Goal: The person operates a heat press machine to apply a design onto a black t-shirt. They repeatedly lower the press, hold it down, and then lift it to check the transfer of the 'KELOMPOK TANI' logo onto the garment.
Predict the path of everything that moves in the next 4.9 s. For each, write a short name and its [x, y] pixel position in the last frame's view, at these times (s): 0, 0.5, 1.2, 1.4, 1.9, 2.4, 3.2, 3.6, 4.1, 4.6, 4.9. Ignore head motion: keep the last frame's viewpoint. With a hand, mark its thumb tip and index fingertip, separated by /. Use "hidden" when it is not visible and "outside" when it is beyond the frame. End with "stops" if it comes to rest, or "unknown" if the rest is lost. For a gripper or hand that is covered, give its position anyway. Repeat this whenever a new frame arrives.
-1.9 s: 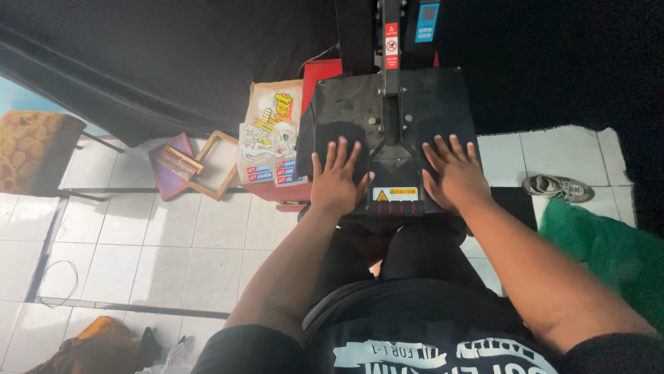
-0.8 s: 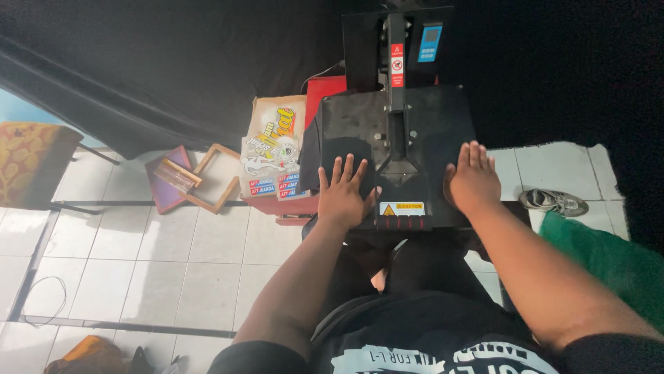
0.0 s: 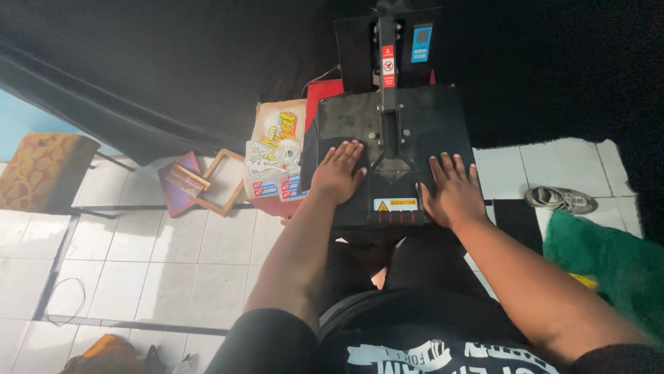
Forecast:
left hand: [365, 169]/[360, 145] [365, 184]/[331, 165] [381, 192]/[361, 160] [378, 189]/[359, 157] [377, 188]/[359, 159] [361, 175]/[328, 158] [376, 209]/[369, 175] [369, 194]/[342, 166] [341, 187]/[331, 164] [337, 188]/[332, 165] [393, 223]/[390, 190]
right hand: [421, 185]/[432, 160] [422, 183]/[433, 158] [422, 188]/[425, 158] [421, 189]/[425, 154] [423, 186]/[426, 150] [436, 168]/[458, 148] [428, 204]/[425, 171] [432, 182]/[449, 155] [457, 169]/[464, 144] [465, 168]/[468, 145] [399, 225]/[395, 200]

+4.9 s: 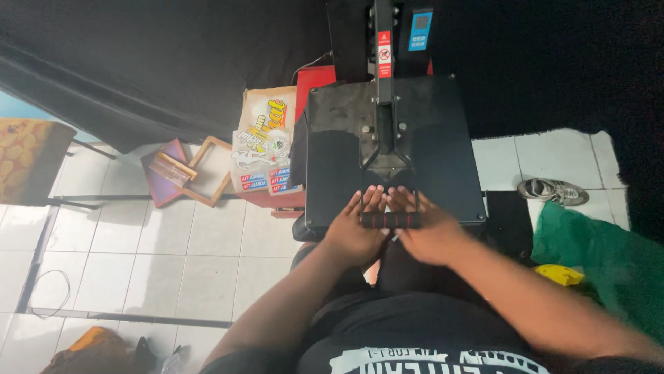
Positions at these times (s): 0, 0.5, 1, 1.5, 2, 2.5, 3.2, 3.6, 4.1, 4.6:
left hand: [388, 229]/[387, 196] [380, 219]/[382, 190] [355, 206]/[348, 180] [337, 222]/[324, 196] [314, 145]/[312, 159] [312, 188]/[309, 200] [350, 233]/[339, 203] [355, 172]/[342, 149] stops
right hand: [395, 233]/[392, 206] [420, 207]/[422, 179] [419, 215]/[418, 166] [461, 210]/[466, 182] [463, 132]/[470, 143] [481, 192]/[474, 209] [448, 230]/[450, 200] [424, 170]/[433, 144] [400, 238]/[396, 215] [413, 223]/[407, 213]

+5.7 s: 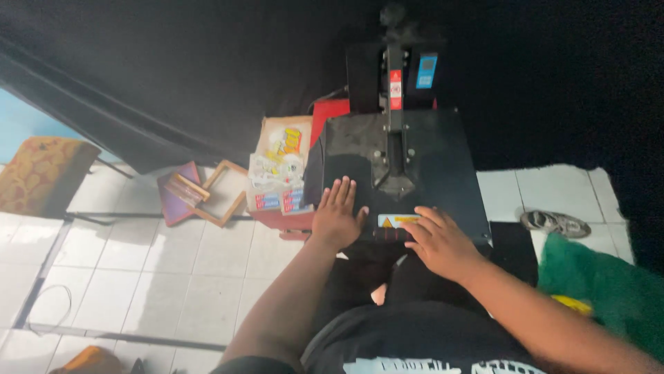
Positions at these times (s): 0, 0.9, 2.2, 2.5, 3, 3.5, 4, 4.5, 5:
black heat press lid with handle: [397, 175] [398, 174] [397, 169] [403, 141] [412, 125] stops
black t-shirt with KELOMPOK TANI logo: hidden hidden [394, 235] [394, 235] [394, 235] [394, 235] [392, 203] [392, 200] [395, 197]
left hand: [366, 210]/[352, 183] [368, 210]/[352, 185] [314, 207]/[321, 209] [301, 157]/[313, 154] [296, 137]/[307, 137] [346, 230]/[336, 206] [346, 250]/[344, 224] [347, 248]/[344, 223] [341, 244]/[330, 219]
right hand: [404, 247]/[405, 227] [477, 224]/[472, 216] [501, 200]/[493, 208] [529, 145]/[509, 148] [552, 126]/[537, 131] [453, 220]/[447, 212] [443, 236]/[436, 213] [445, 240]/[440, 214] [439, 249]/[438, 220]

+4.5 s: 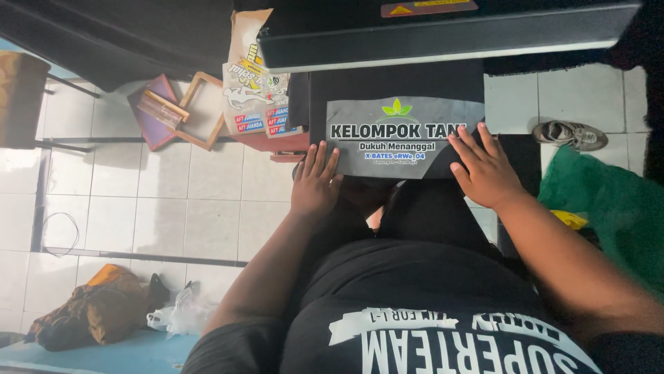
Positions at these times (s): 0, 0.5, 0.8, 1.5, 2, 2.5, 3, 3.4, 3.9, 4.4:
black heat press lid with handle: [436, 21] [436, 21] [436, 21] [436, 21] [436, 21] [436, 21] [436, 21] [436, 21] [414, 13] [413, 51]
black t-shirt with KELOMPOK TANI logo: [396, 136] [399, 133] [400, 134] [399, 135] [398, 135] [400, 134] [401, 136] [399, 150] stops
left hand: [342, 179]/[338, 151] [335, 174]/[322, 146] [305, 153]/[291, 143] [293, 135]/[292, 134] [305, 152]/[303, 161] [317, 162]/[309, 147] [327, 165]/[321, 148] [282, 147]/[286, 145] [272, 15]/[267, 41] [287, 97]/[299, 91]
right hand: [453, 168]/[450, 137] [446, 178]/[447, 145] [500, 162]/[510, 151] [506, 123]/[501, 123] [487, 152]/[480, 168] [480, 153]/[482, 136] [470, 159]/[472, 132] [533, 139]/[539, 119] outside/[608, 45] [553, 67]/[560, 91]

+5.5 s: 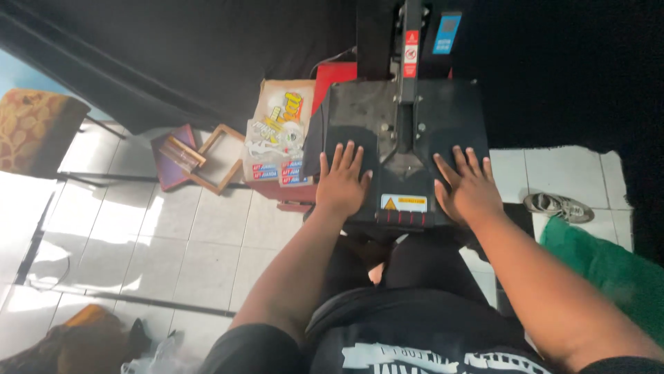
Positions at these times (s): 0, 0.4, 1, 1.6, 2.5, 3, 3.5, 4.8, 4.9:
left hand: [369, 172]/[357, 147] [372, 174]/[360, 149] [381, 185]/[370, 153] [386, 182]/[369, 144] [386, 182]/[370, 146] [387, 184]/[372, 150] [388, 185]/[377, 154] [387, 183]/[375, 149] [386, 183]/[370, 142]

